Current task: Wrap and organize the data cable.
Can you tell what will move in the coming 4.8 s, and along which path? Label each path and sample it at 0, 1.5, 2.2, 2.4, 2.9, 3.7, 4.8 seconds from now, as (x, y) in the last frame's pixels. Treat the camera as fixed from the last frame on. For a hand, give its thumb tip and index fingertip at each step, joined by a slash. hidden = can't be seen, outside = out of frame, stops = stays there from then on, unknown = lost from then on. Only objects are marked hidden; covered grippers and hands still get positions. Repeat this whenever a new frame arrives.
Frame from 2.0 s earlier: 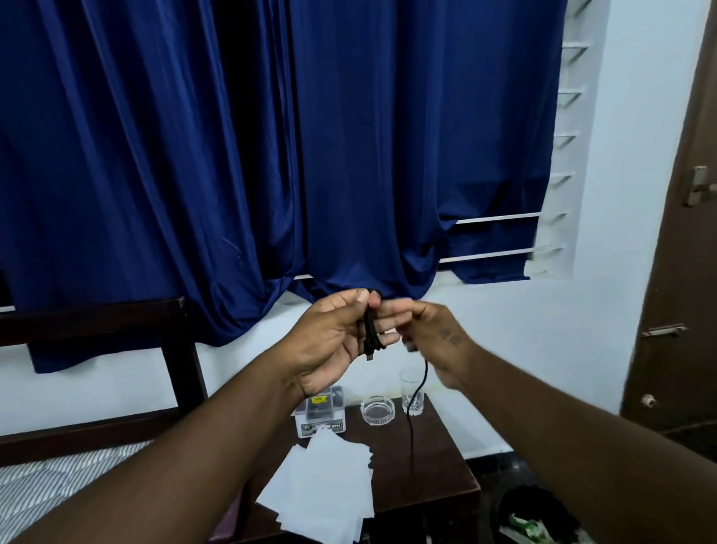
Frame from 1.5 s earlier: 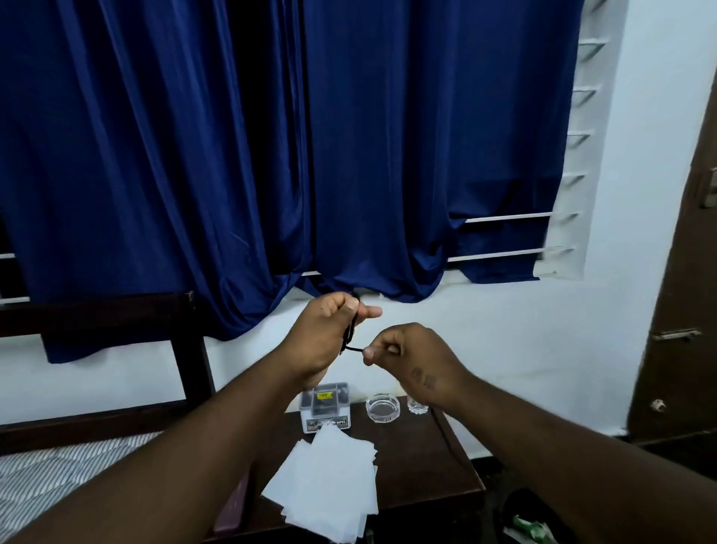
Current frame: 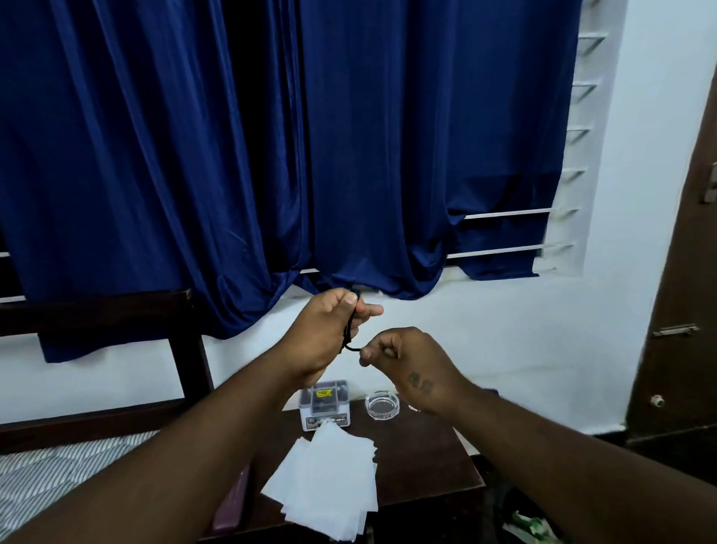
black data cable: (348, 331) (375, 342) (373, 348) (371, 353) (380, 357) (368, 344) (317, 377)
left hand: (350, 294)/(366, 313) (359, 310)/(366, 333) (356, 331)/(359, 342) (356, 335)/(360, 342) (363, 343)/(370, 347) (349, 328)/(344, 346) (302, 372)/(300, 374)
right hand: (361, 349)/(365, 366) (380, 322)/(375, 302) (383, 333)/(376, 321) (393, 335)/(388, 335) (386, 333)/(387, 330) (381, 358)/(390, 352) (322, 393)/(341, 383)

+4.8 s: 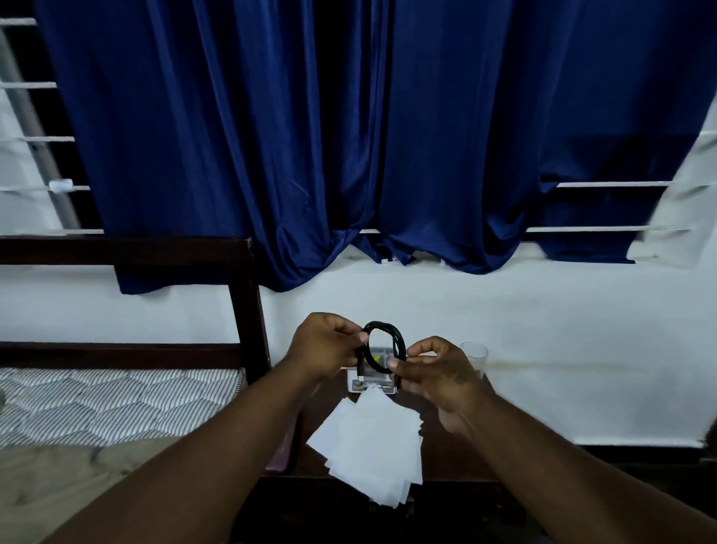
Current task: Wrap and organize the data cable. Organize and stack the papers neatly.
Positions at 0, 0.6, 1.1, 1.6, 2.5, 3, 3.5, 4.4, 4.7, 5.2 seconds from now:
black data cable: (382, 347) (329, 365) (307, 377) (301, 386) stops
left hand: (365, 338)/(363, 340) (310, 363)/(313, 362) (298, 372)/(293, 375) (294, 379)/(287, 378) (297, 373)/(297, 371) (347, 386)/(353, 385) (368, 449)/(363, 436) (354, 439)/(339, 421) (353, 441)/(354, 433) (354, 435)/(362, 427)
right hand: (387, 364)/(407, 356) (330, 374)/(345, 370) (310, 379)/(318, 379) (300, 384)/(312, 383) (316, 381)/(316, 385) (368, 384)/(368, 388) (383, 446)/(385, 438) (365, 449)/(370, 437) (366, 441)/(368, 434) (365, 430)/(372, 432)

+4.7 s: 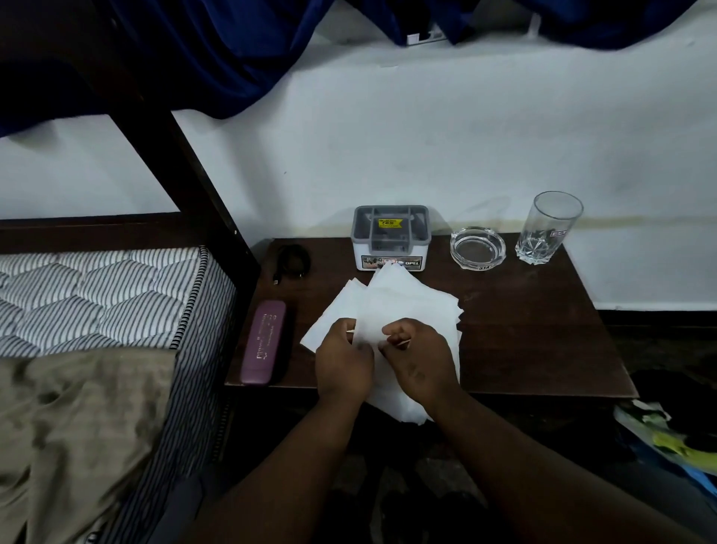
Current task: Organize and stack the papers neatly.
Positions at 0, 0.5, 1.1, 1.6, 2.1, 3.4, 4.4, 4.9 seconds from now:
stack of white papers: (379, 331) (382, 332) (379, 324) (377, 323) (379, 336) (369, 358) (355, 357) (354, 356)
white paper sheet: hidden hidden hidden hidden hidden (422, 308) (408, 300) (415, 282)
left hand: (364, 343)/(365, 331) (364, 335)/(375, 326) (370, 337)/(384, 333) (364, 335)/(381, 329) (372, 330)/(373, 328) (344, 352)/(354, 349) (335, 346)/(345, 345) (331, 343)/(342, 343)
right hand: (382, 343)/(385, 333) (380, 332)/(391, 333) (379, 331)/(383, 339) (376, 335)/(383, 343) (392, 330)/(386, 332) (422, 286)/(431, 274) (413, 272)/(420, 272) (439, 260)/(443, 255)

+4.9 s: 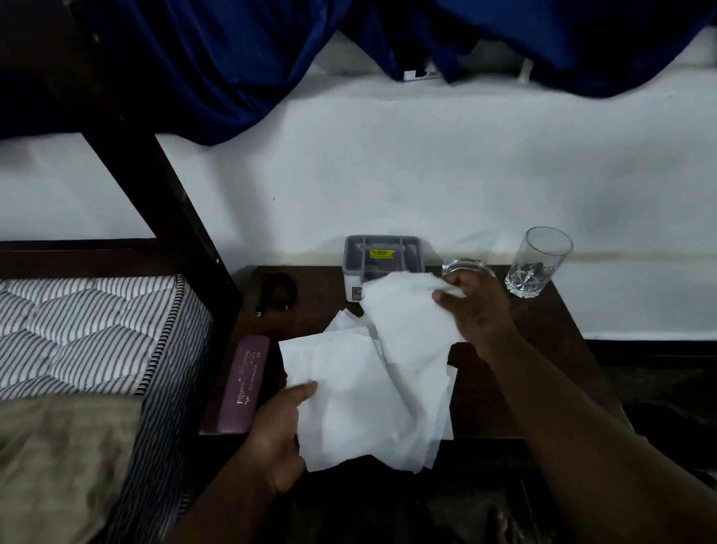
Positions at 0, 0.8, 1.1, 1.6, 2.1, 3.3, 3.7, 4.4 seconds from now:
stack of white papers: (345, 398) (392, 399) (386, 386) (355, 411) (345, 400) (294, 365) (292, 364) (309, 363)
white paper sheet: (410, 317) (398, 358) (389, 370) hidden hidden hidden hidden hidden
white paper sheet: hidden hidden hidden (411, 349) (411, 349) (394, 354) (397, 348) (407, 344)
left hand: (321, 385)/(333, 384) (374, 356)/(405, 348) (348, 340)/(383, 341) (335, 411)/(336, 392) (321, 423)/(328, 396) (276, 392)/(277, 369) (275, 392)/(281, 379) (292, 395)/(303, 396)
right hand: (434, 295)/(438, 290) (424, 343)/(424, 330) (413, 347)/(420, 344) (449, 341)/(451, 335) (418, 337)/(429, 311) (410, 319)/(411, 315) (418, 311)/(421, 307) (424, 316)/(424, 305)

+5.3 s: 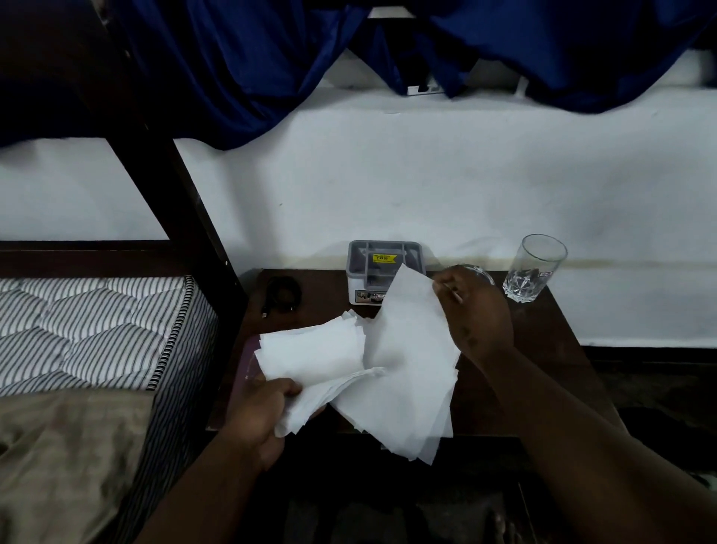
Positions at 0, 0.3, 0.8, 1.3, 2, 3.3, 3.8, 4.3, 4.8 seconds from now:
stack of white papers: (316, 361) (332, 357) (366, 392) (354, 376) (353, 372) (294, 347) (300, 347) (318, 354) (364, 380)
white paper sheet: (412, 331) (428, 301) (384, 316) (355, 365) hidden hidden hidden hidden hidden
white paper sheet: hidden hidden hidden hidden (428, 325) (406, 340) (410, 340) (451, 272) (364, 321)
left hand: (297, 392)/(308, 393) (318, 385)/(324, 376) (354, 374)/(359, 353) (314, 335)/(354, 333) (339, 366)/(347, 345) (285, 366)/(284, 356) (290, 367)/(288, 352) (310, 366)/(303, 337) (355, 364)/(355, 337)
right hand: (439, 285)/(438, 284) (457, 267)/(456, 264) (399, 311)/(401, 308) (396, 323)/(395, 328) (372, 357)/(361, 352) (422, 308)/(428, 310) (424, 295)/(418, 292) (498, 244)/(489, 239) (407, 314)/(407, 308)

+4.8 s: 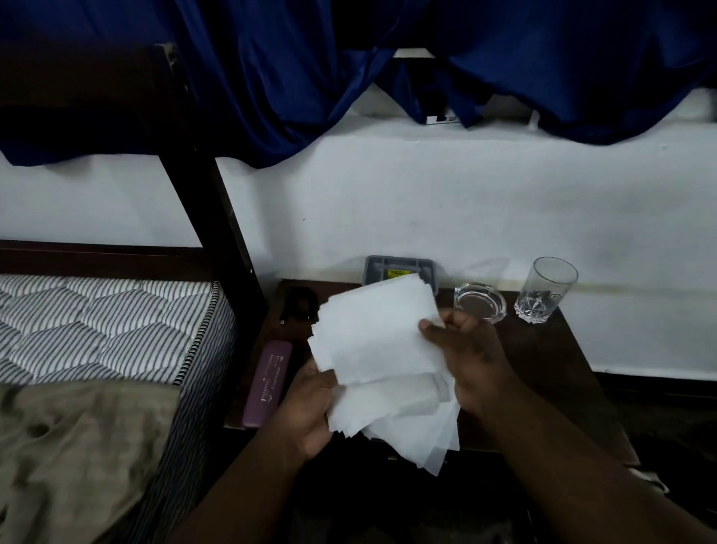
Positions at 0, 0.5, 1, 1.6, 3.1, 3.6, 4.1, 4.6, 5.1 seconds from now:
stack of white papers: (375, 387) (369, 371) (365, 374) (327, 360) (333, 364) (360, 389) (362, 368) (342, 376) (322, 370)
white paper sheet: (378, 331) (368, 362) hidden hidden hidden hidden hidden hidden hidden
white paper sheet: (417, 432) (417, 432) (417, 432) (424, 384) (448, 305) (363, 331) (349, 349) hidden hidden
left hand: (368, 371)/(369, 346) (354, 369)/(365, 346) (328, 339)/(361, 346) (317, 371)/(314, 357) (325, 374)/(320, 350) (342, 385)/(348, 366) (324, 351)/(338, 350) (330, 379)/(327, 355) (311, 378)/(309, 363)
right hand: (419, 327)/(419, 321) (398, 334)/(406, 322) (389, 362)/(386, 349) (418, 381)/(437, 359) (470, 301)/(478, 295) (401, 336)/(404, 330) (388, 348)/(397, 332) (388, 338)/(388, 334) (385, 356)/(408, 340)

